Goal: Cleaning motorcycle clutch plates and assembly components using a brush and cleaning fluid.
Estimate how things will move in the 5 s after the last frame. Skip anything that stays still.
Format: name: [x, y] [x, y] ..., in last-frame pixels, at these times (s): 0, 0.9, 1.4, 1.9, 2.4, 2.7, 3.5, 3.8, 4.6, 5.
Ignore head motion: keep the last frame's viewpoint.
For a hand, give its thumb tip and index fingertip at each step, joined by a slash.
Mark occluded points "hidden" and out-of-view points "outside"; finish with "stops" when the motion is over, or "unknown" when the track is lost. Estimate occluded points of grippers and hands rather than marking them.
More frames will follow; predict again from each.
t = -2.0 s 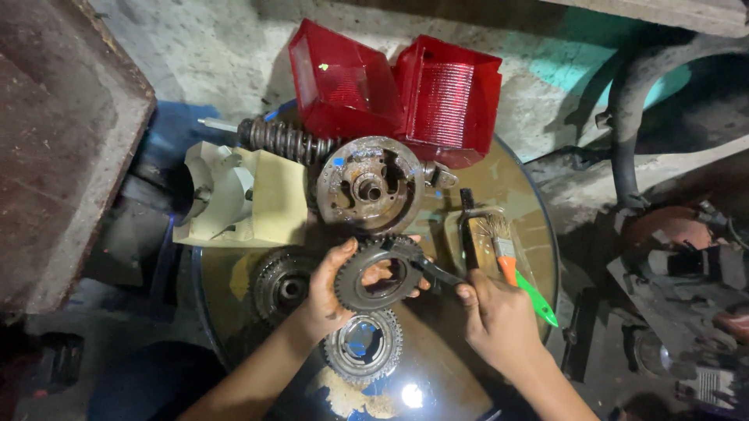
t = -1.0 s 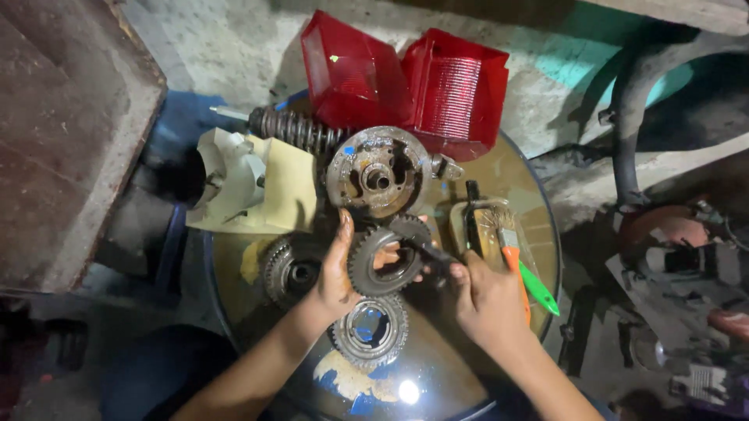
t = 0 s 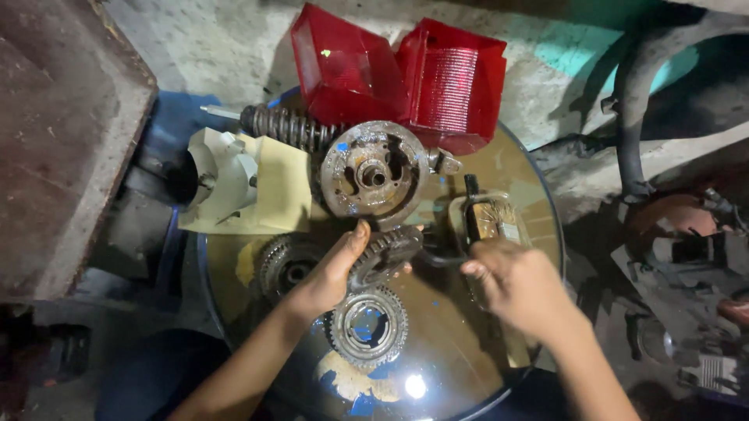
dark toothed ring gear: [385, 257] [392, 285] [400, 259] [406, 251] [406, 254] [391, 254] [379, 250] stops
small black-handled brush: [447, 261] [451, 271] [456, 247] [458, 255] [470, 241] [453, 251] [441, 238] [454, 239] [449, 244] [443, 237]
left hand: [371, 224]/[411, 247] [397, 259]/[414, 299] [401, 229]/[431, 240] [408, 227]/[432, 254] [413, 226]/[431, 260] [395, 227]/[425, 253] [370, 223]/[413, 241] [369, 219]/[414, 235] [377, 227]/[411, 250] [367, 213]/[411, 232]
right hand: [463, 266]/[470, 263] [468, 268]/[476, 263] [474, 248]/[482, 247] [476, 261]/[474, 257] [493, 240]/[491, 240] [472, 256]/[472, 261] [460, 234]/[463, 238] [482, 235]/[488, 241] [470, 241]/[477, 243] [464, 236]/[470, 240]

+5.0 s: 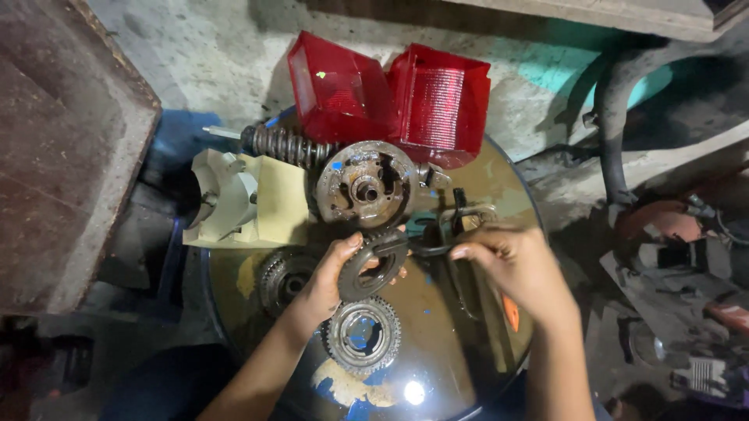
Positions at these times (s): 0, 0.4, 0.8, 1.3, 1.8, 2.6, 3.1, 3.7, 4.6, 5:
dark toothed ring gear: [373, 265] [374, 265] [372, 271] [375, 277] [366, 282] stops
small black-handled brush: [429, 251] [433, 251] [425, 256] [413, 271] [430, 263] [423, 265] [398, 278] [426, 268] [405, 274] [408, 274]
left hand: [359, 231]/[400, 247] [365, 235]/[398, 249] [362, 241]/[399, 245] [370, 251]/[400, 259] [362, 252]/[386, 280] [359, 251]/[392, 265] [358, 249]/[391, 258] stops
right hand: [449, 250]/[454, 253] [449, 249]/[454, 252] [442, 249]/[447, 256] [429, 265]/[437, 271] [450, 258]/[456, 263] [442, 262]/[449, 266] [412, 278]/[419, 284] [449, 270]/[455, 272] [419, 276]/[427, 280] [427, 275]/[435, 281]

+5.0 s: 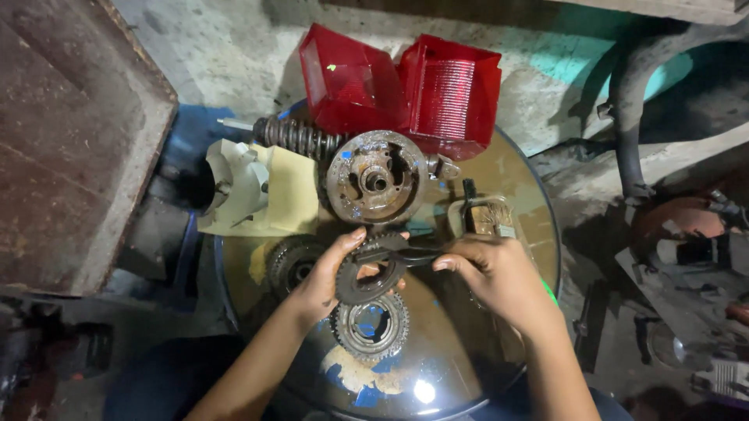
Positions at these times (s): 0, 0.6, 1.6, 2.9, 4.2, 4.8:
small black-handled brush: [414, 260] [429, 250] [431, 251] [422, 251] [426, 256] [428, 254]
right hand: [433, 260]/[441, 267] [446, 247]/[450, 255] [451, 251]/[459, 257] [441, 250]/[447, 254] [445, 253]/[449, 260] [448, 251]/[454, 260]

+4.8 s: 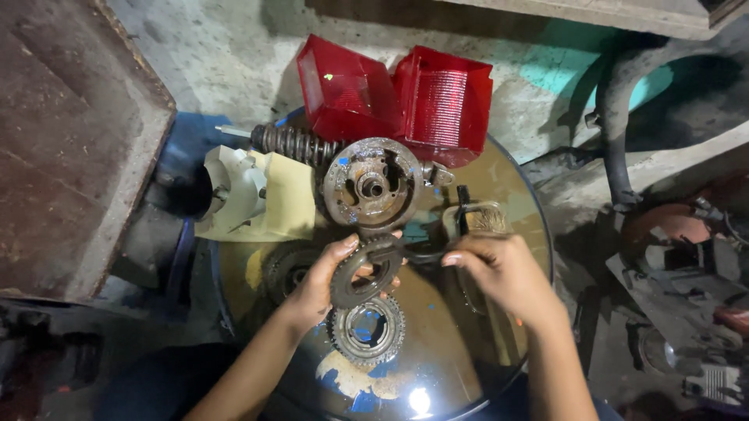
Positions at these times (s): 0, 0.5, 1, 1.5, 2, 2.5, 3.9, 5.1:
dark toothed ring gear: [366, 271] [367, 272] [367, 273] [369, 277] [376, 283] [367, 276] [372, 285] [370, 278]
small black-handled brush: [424, 258] [413, 262] [429, 257] [428, 262] [406, 280] [419, 262] [404, 284] [424, 259]
left hand: [357, 233]/[388, 252] [363, 239]/[396, 250] [364, 240]/[396, 250] [369, 242]/[388, 262] [378, 252]/[393, 272] [366, 245]/[393, 253] [372, 253]/[394, 271] [379, 246]/[383, 272]
right hand: [443, 255]/[449, 264] [430, 259]/[434, 269] [451, 256]/[456, 261] [444, 258]/[449, 260] [419, 273]/[426, 278] [436, 260]/[444, 265] [420, 278]/[437, 283] [443, 253]/[457, 258]

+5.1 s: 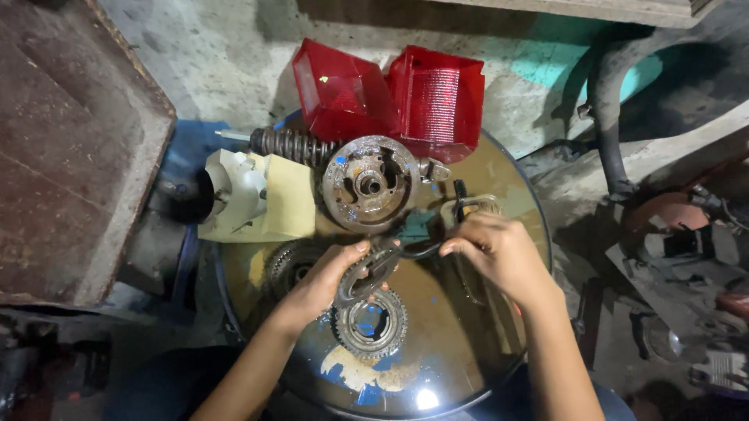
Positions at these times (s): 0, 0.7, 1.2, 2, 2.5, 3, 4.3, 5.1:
small black-handled brush: [421, 253] [407, 269] [417, 265] [416, 253] [399, 269] [425, 263] [416, 248] [400, 287]
left hand: [376, 241]/[382, 267] [382, 257]/[387, 283] [379, 253]/[386, 281] [345, 245]/[393, 237] [353, 245]/[395, 243] [373, 251]/[399, 267] [341, 245]/[387, 241] [374, 266]/[391, 291]
right hand: [439, 246]/[453, 250] [424, 262]/[439, 264] [434, 260]/[446, 260] [432, 251]/[437, 259] [416, 265]/[425, 273] [441, 253]/[450, 261] [437, 247]/[441, 254] [418, 279]/[429, 285]

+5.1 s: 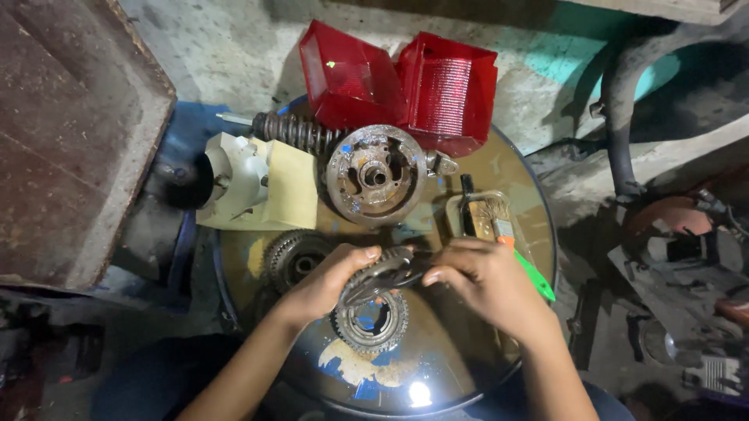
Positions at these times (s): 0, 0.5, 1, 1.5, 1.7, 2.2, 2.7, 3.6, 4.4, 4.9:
dark toothed ring gear: [376, 277] [365, 270] [364, 265] [375, 270] [373, 272] [379, 272] [375, 267] [391, 250] [377, 243] [383, 243]
small black-handled brush: [404, 281] [416, 263] [428, 249] [405, 278] [432, 260] [411, 280] [427, 255] [431, 237] [414, 243] [430, 243]
left hand: [377, 258]/[393, 284] [359, 241]/[397, 259] [355, 227]/[388, 246] [370, 248]/[387, 263] [373, 250]/[395, 282] [380, 250]/[387, 283] [382, 237]/[394, 256] [401, 205]/[419, 227] [379, 205]/[403, 218] [389, 206]/[422, 221]
right hand: [423, 273]/[433, 280] [431, 259]/[444, 266] [451, 247]/[458, 254] [421, 276]/[435, 281] [452, 257]/[467, 261] [430, 272]/[447, 278] [444, 249]/[451, 256] [448, 234]/[455, 240] [431, 247]/[439, 252] [443, 245]/[457, 250]

